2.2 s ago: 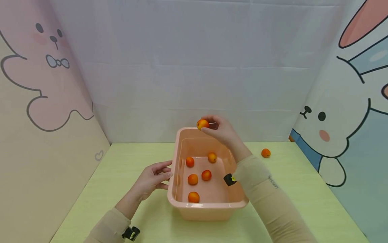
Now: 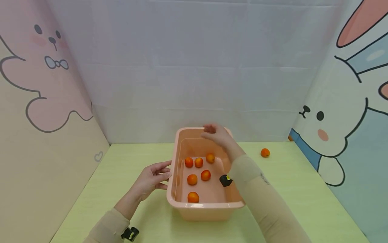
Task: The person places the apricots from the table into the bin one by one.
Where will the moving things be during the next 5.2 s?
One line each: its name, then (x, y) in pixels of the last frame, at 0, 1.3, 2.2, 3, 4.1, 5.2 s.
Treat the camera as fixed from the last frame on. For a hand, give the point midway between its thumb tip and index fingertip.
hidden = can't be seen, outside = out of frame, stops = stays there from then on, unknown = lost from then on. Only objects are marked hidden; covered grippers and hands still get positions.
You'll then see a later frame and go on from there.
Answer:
orange apricot: (265, 153) (265, 153) (265, 153) (265, 153) (262, 158) (254, 144)
right hand: (201, 131) (238, 134) (256, 145) (264, 149) (257, 157) (250, 143)

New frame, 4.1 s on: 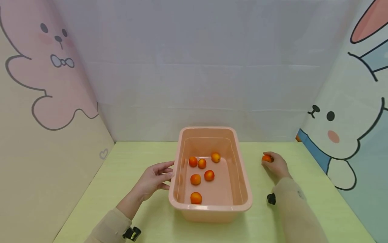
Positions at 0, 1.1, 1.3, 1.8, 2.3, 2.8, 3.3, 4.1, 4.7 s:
orange apricot: (267, 159) (259, 146) (259, 139) (245, 117) (223, 114) (210, 126) (207, 134) (213, 170) (213, 170)
right hand: (262, 158) (256, 143) (255, 136) (242, 114) (221, 111) (208, 124) (205, 133) (207, 139) unknown

